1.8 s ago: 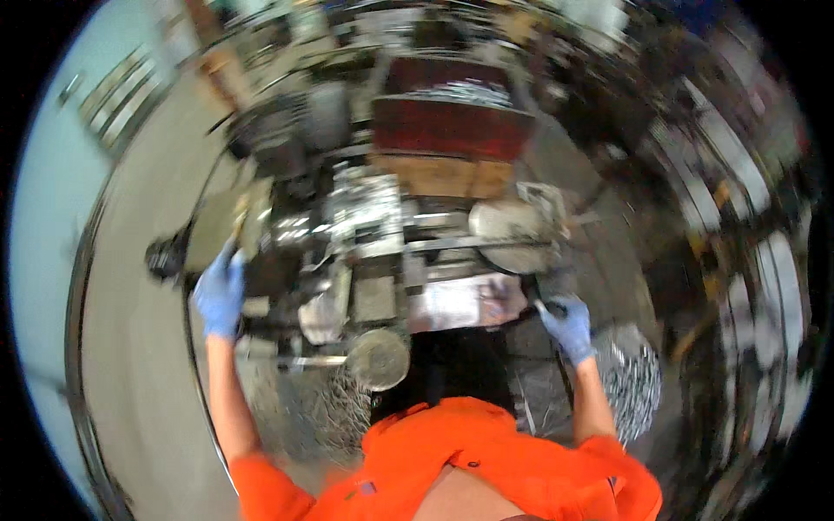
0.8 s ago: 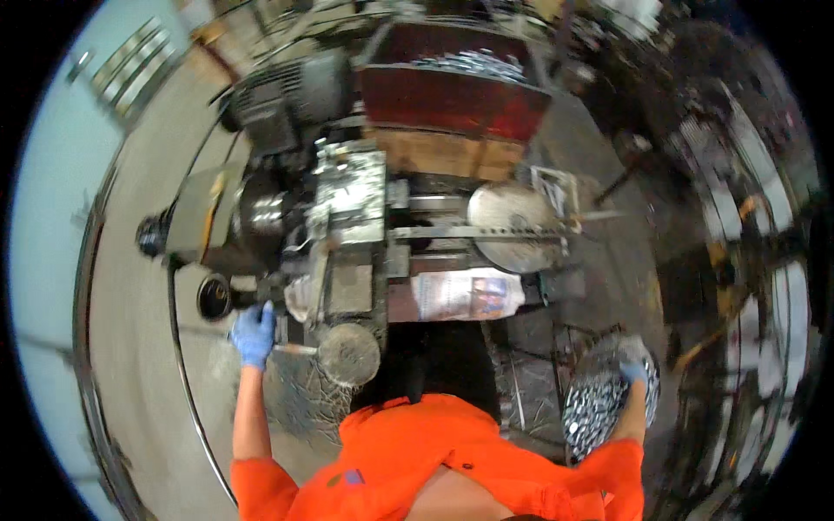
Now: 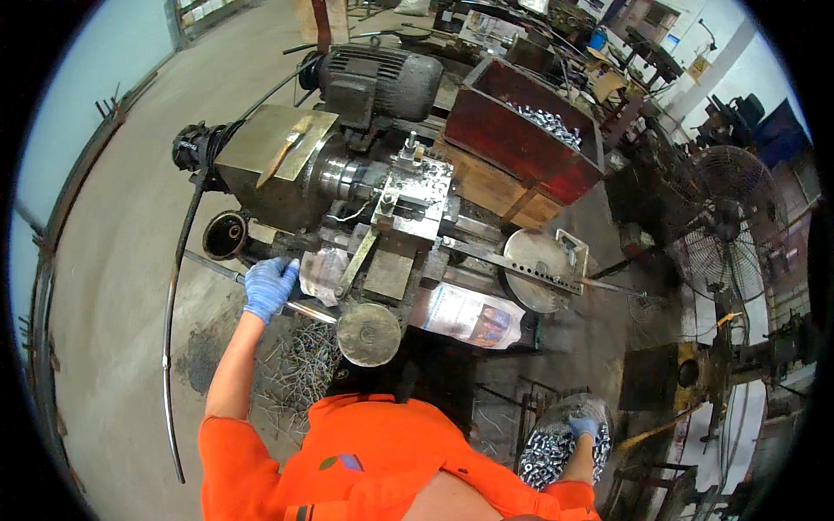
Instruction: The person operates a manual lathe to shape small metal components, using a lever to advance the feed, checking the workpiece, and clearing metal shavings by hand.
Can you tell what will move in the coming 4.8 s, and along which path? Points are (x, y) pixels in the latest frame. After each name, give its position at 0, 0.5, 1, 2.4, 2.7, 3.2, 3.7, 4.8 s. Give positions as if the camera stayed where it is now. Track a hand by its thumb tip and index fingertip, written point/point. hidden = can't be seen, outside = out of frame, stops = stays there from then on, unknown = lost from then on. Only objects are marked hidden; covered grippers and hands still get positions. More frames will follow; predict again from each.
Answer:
long curved collet lever: (169, 306) (169, 306) (169, 306) (169, 306) (176, 303) (173, 326) (135, 276) (144, 293)
small steel workpiece: hidden hidden (464, 289) (382, 188) hidden hidden hidden (371, 189)
left hand: (297, 261)/(289, 268) (303, 257)/(298, 257) (403, 268)/(416, 284) (161, 293)/(156, 290) (185, 314)/(183, 316) (182, 350)/(173, 352) (127, 303)/(124, 299) (214, 275)/(211, 270)
right hand: (569, 418)/(582, 421) (585, 401)/(586, 403) (461, 328)/(462, 305) (357, 211)/(378, 202) (353, 207)/(371, 198) (348, 206)/(376, 190) (348, 199)/(379, 195) (603, 300)/(617, 286)

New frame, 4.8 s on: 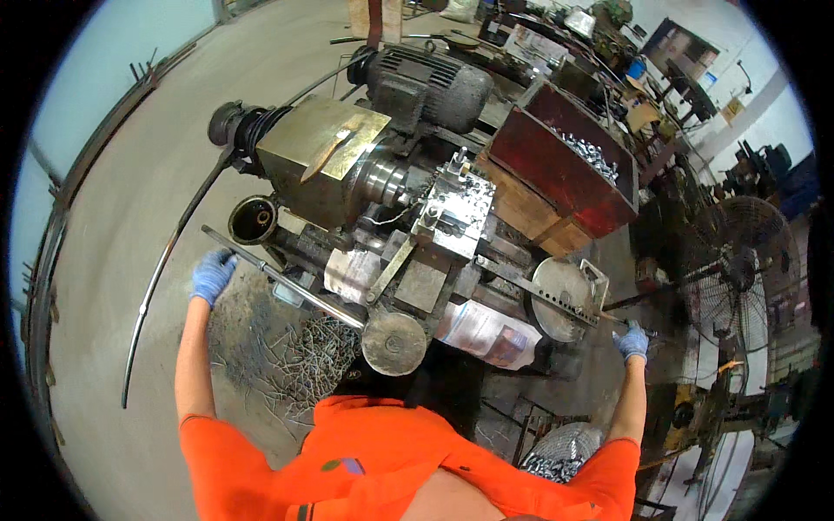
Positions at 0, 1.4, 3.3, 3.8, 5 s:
steel feed lever on a disc: (628, 326) (587, 399) (582, 401) stops
lathe carriage with tool block: (456, 212) (444, 204) stops
left hand: (234, 261)/(231, 255) (267, 225)/(258, 231) stops
right hand: (615, 332)/(630, 320) (586, 457)/(595, 462) (579, 464)/(587, 468) (574, 465)/(585, 469) (570, 469)/(580, 472)

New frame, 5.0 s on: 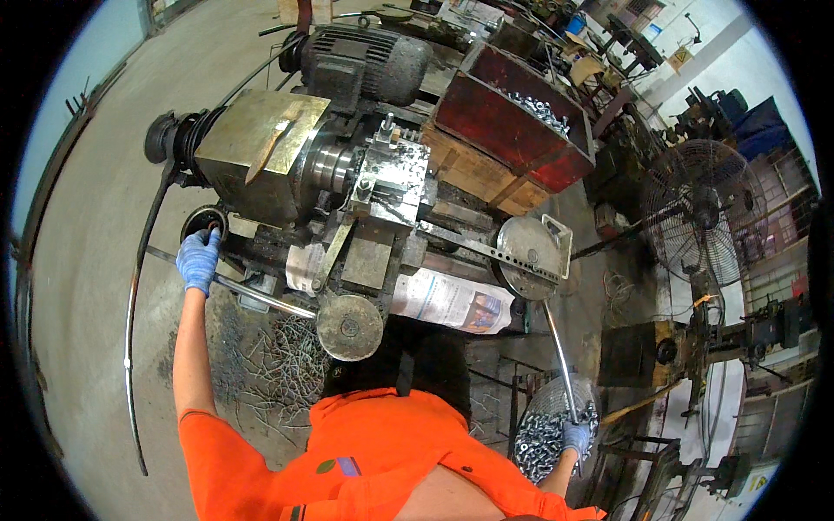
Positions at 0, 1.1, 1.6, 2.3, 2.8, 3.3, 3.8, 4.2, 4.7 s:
long curved collet lever: (132, 306) (132, 306) (132, 306) (132, 306) (132, 306) (132, 306) (132, 306) (132, 278) (160, 293)
steel feed lever on a disc: (562, 361) (558, 341) (591, 276) (599, 275) stops
left hand: (217, 230)/(209, 236) (213, 234)/(203, 237) (220, 233)/(214, 241) (225, 231)/(218, 239) (176, 261)/(187, 263) (250, 290)/(246, 289) (252, 301)/(245, 300) (142, 266)/(139, 258) (175, 310)/(164, 323)
right hand: (566, 424)/(577, 426) (565, 373)/(577, 372) (590, 276)/(603, 269) (443, 248)/(443, 233) (487, 368)/(495, 365) (476, 373)/(484, 370) (499, 327)/(506, 322) (372, 200)/(382, 186) (322, 195)/(347, 182)

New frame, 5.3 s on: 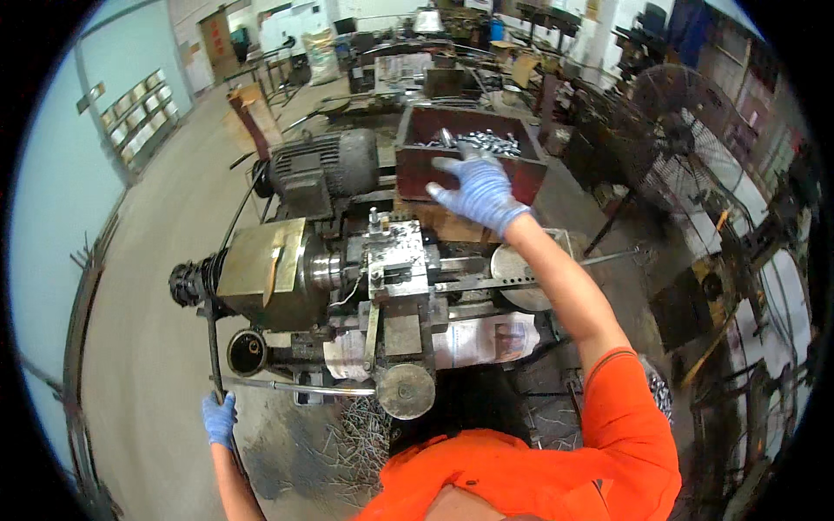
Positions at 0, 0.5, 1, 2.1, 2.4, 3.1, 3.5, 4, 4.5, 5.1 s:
long curved collet lever: (215, 371) hidden hidden (223, 426) (223, 426) (223, 426) (220, 419) (228, 419) (227, 428) (181, 407)
small steel workpiece: hidden hidden hidden (554, 333) (434, 336) (385, 339) (354, 271) (351, 269) (352, 266) (354, 262)
left hand: (231, 393)/(226, 398) (219, 389)/(223, 393) (215, 393)/(214, 398) (319, 342)/(316, 327) (439, 339)/(430, 340) (389, 343)/(391, 337) (231, 420)/(218, 414) (244, 432)/(233, 431) (246, 455)/(236, 459) (176, 450)/(175, 452)
right hand: (431, 194)/(437, 167) (514, 354)/(520, 351) (625, 380)/(638, 381) (547, 347)/(552, 343) (436, 370)/(433, 349) (399, 369)/(391, 353) (352, 297)/(372, 279) (349, 292)/(364, 280) (341, 294)/(354, 270) (354, 279)/(370, 265)

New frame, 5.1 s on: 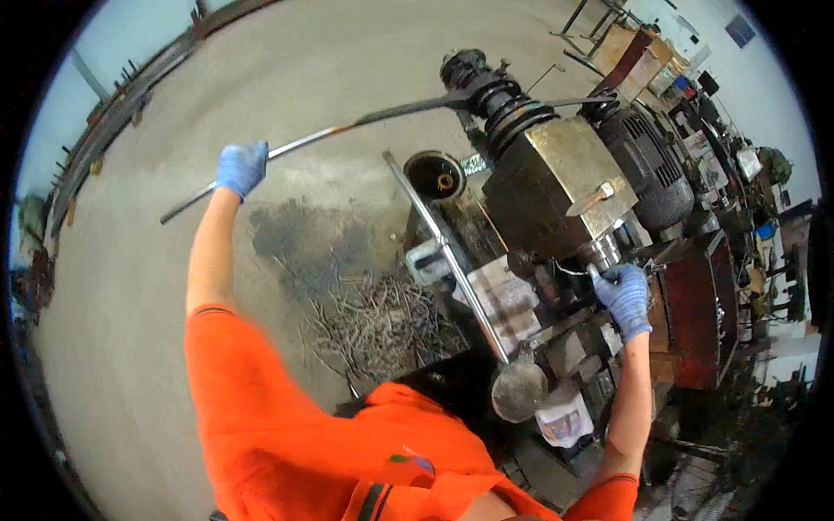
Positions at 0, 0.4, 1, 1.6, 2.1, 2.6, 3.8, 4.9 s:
wooden-handled brush: (593, 198) (593, 198) (593, 198) (589, 199) (578, 198) (590, 148) (612, 232) (593, 192)
long curved collet lever: (319, 134) (315, 166) (330, 179) stops
left hand: (260, 154)/(257, 153) (277, 189)/(271, 190) (402, 211)/(399, 177) (559, 219)/(577, 181) (554, 208)/(567, 188) (593, 161)/(594, 150) (585, 237)/(596, 223) (402, 241)/(399, 232)
right hand: (591, 269)/(607, 279) (592, 262)/(605, 270) (607, 354)/(614, 356) (553, 436)/(556, 438) (547, 425)/(552, 426) (549, 434)/(552, 436) (559, 441)/(562, 442) (607, 463)/(606, 470)

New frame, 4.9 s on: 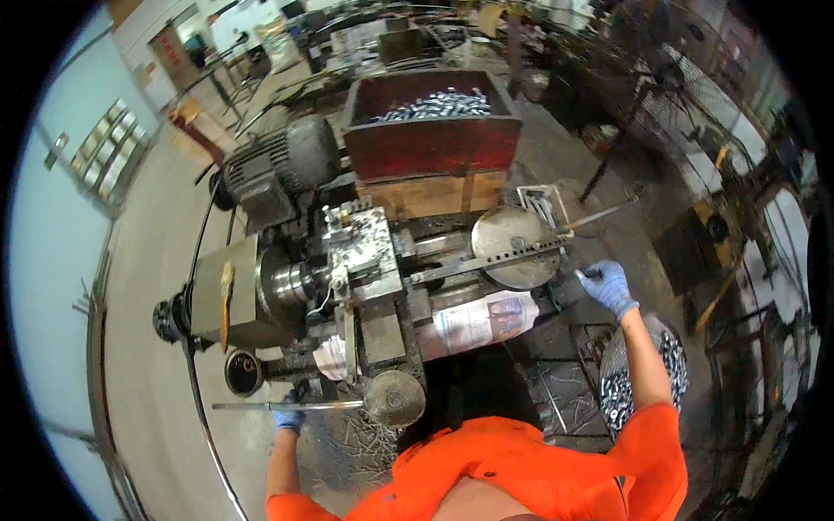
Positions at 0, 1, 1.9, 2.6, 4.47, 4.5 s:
steel feed lever on a disc: (602, 215) (638, 257) (621, 304) (619, 304) stops
left hand: (306, 399)/(301, 397) (223, 392)/(231, 391) (242, 384)/(245, 383) stops
right hand: (580, 272)/(591, 273) (592, 259)/(600, 254) (658, 352)/(668, 349) (658, 353)/(668, 349) (658, 363)/(668, 361) (657, 363)/(668, 361)

